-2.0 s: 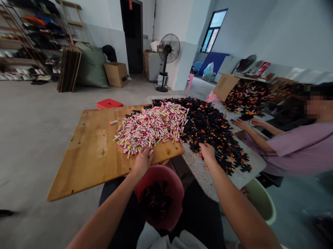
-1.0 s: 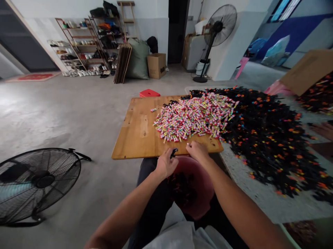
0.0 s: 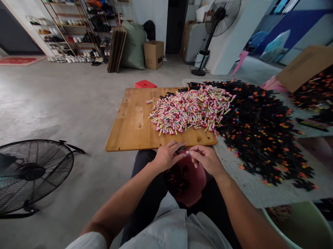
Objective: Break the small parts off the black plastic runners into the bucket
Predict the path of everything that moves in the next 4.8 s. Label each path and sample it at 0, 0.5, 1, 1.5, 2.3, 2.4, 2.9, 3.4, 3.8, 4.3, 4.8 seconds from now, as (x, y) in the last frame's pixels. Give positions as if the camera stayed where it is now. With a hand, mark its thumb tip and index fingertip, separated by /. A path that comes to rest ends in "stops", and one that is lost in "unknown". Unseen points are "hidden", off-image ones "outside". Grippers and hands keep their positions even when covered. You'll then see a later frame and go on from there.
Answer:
black plastic runner: hidden hidden hidden (230, 143) (174, 145) (167, 145) (156, 141) (174, 146) (178, 147) (179, 150) (183, 157)
small pink-and-white tube: hidden hidden hidden hidden hidden hidden (177, 131) (187, 143) (191, 148) (194, 153) (192, 160)
left hand: (186, 156)/(186, 145) (188, 159)/(187, 149) (186, 155)/(184, 152) (181, 173)/(182, 164) (177, 142)/(178, 141) (170, 142)/(170, 140) (160, 141)/(161, 140) (179, 147)/(182, 144) (183, 150)/(184, 143) (187, 155)/(187, 146) (189, 163)/(191, 153)
right hand: (190, 151)/(189, 154) (190, 151)/(190, 156) (190, 149)/(189, 151) (230, 145)/(230, 145) (181, 144)/(181, 145) (176, 138)/(177, 139) (174, 131)/(176, 134) (183, 145)/(184, 143) (186, 150)/(186, 153) (190, 154)/(185, 157) (191, 164)/(194, 169)

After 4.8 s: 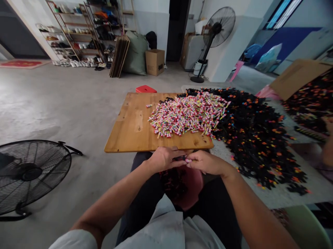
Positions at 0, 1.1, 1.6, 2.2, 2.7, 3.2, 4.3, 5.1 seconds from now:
black plastic runner: hidden hidden (220, 137) (175, 147) (168, 149) (174, 147) (180, 153) (179, 156)
small pink-and-white tube: hidden hidden hidden hidden (194, 132) (185, 146) (190, 153) (187, 153)
left hand: (185, 164)/(187, 155) (176, 177)/(178, 167) (177, 164)/(180, 159) (178, 146)/(176, 148) (170, 153)/(169, 147) (179, 148)/(181, 148) (184, 156)/(187, 149) (184, 158)/(185, 156)
right hand: (187, 164)/(189, 170) (222, 138)/(220, 141) (224, 136)/(220, 141) (191, 142)/(189, 143) (195, 135)/(195, 132) (186, 148)/(184, 148) (193, 152)/(190, 152) (188, 152)/(186, 153)

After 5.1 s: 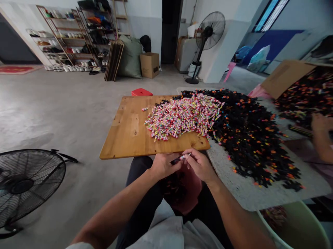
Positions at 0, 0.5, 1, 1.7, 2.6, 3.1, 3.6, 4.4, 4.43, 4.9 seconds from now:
black plastic runner: hidden hidden hidden hidden hidden (228, 145) (202, 159) (200, 164) (200, 164) (197, 169)
small pink-and-white tube: hidden hidden hidden hidden hidden (248, 184) (214, 163) (215, 168) (215, 168) (206, 169)
left hand: (181, 162)/(182, 160) (173, 169)/(174, 164) (156, 141)/(155, 139) (181, 138)/(182, 138) unknown
right hand: (185, 156)/(182, 156) (220, 143)/(218, 142) (212, 146)/(213, 145) (197, 145)/(196, 145) unknown

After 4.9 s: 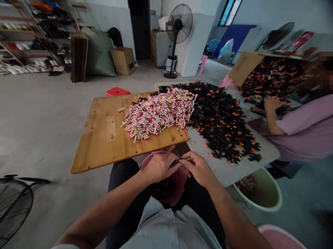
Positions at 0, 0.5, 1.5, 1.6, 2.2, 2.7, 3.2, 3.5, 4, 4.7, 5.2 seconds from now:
black plastic runner: (175, 163) (167, 169) hidden hidden hidden hidden hidden hidden hidden hidden hidden
small pink-and-white tube: (183, 160) (177, 167) hidden hidden hidden hidden hidden hidden hidden hidden hidden
black plastic runner: hidden hidden (174, 153) (168, 152) (154, 144) (158, 144) (159, 148) (159, 149) (160, 162) hidden hidden
small pink-and-white tube: hidden hidden hidden hidden (180, 125) (168, 141) (170, 144) (170, 147) (170, 161) hidden hidden
left hand: (180, 164)/(181, 160) (171, 170)/(169, 170) (178, 147)/(181, 154) (172, 146)/(173, 151) (157, 145)/(157, 146) (163, 147)/(164, 141) (165, 151)/(167, 145) (164, 155)/(166, 149) (164, 166)/(166, 161) (160, 162)/(161, 159) (165, 157)/(168, 153)
right hand: (181, 160)/(181, 160) (190, 161)/(186, 159) (176, 163)/(173, 164) (174, 153)/(171, 154) (181, 126)/(182, 126) (168, 142)/(166, 140) (171, 144)/(168, 143) (171, 148)/(168, 147) (179, 150)/(176, 146) (185, 127)/(187, 127) (197, 135)/(194, 134)

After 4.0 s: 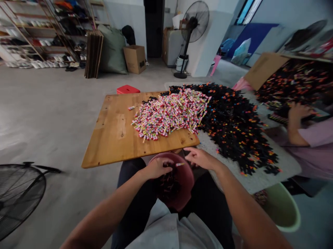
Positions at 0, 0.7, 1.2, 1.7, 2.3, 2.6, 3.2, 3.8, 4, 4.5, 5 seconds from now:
small pink-and-white tube: hidden hidden (206, 136) (185, 154) (177, 142) (173, 135) hidden hidden hidden hidden hidden
black plastic runner: hidden hidden hidden hidden (201, 137) (173, 147) (158, 148) (169, 150) (170, 151) (171, 153) (174, 159)
small pink-and-white tube: hidden hidden hidden hidden hidden hidden (173, 135) (179, 146) (181, 147) (183, 150) (180, 153)
left hand: (173, 170)/(175, 165) (169, 165)/(169, 162) (175, 160)/(178, 157) (185, 156)/(187, 152) (180, 142)/(183, 137) (179, 151)/(176, 150) (164, 146)/(165, 149) (175, 151)/(178, 154) (177, 153)/(179, 155) (178, 156)/(180, 157) (184, 163)/(185, 166)
right hand: (189, 154)/(186, 150) (196, 131)/(197, 130) (208, 140)/(205, 139) (208, 140)/(209, 143) (204, 141)/(203, 142) (184, 141)/(182, 144) (173, 139)/(173, 141) (178, 148)/(177, 147) (179, 149)/(178, 148) (180, 152)/(179, 151) (178, 155)/(177, 155)

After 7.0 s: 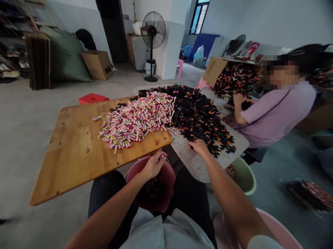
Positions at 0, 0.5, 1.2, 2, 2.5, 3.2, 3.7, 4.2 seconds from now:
small pink-and-white tube: (163, 157) (172, 155) (193, 162) (189, 163) (180, 162) (177, 164) (173, 175) hidden
black plastic runner: (191, 145) (184, 148) (188, 146) (181, 164) (171, 167) (171, 166) (165, 173) hidden
left hand: (165, 157)/(167, 157) (175, 155)/(174, 156) (179, 159)/(188, 152) (181, 162)/(181, 163) (172, 169)/(178, 164) (175, 172)/(174, 166) (170, 179)/(171, 172) (164, 171)/(166, 166)
right hand: (190, 144)/(191, 147) (186, 154)/(184, 151) (192, 162)/(192, 164) (191, 164)/(188, 164) (182, 163)/(179, 162) (180, 166)/(176, 164) (176, 171)/(173, 172) (189, 147)/(188, 147)

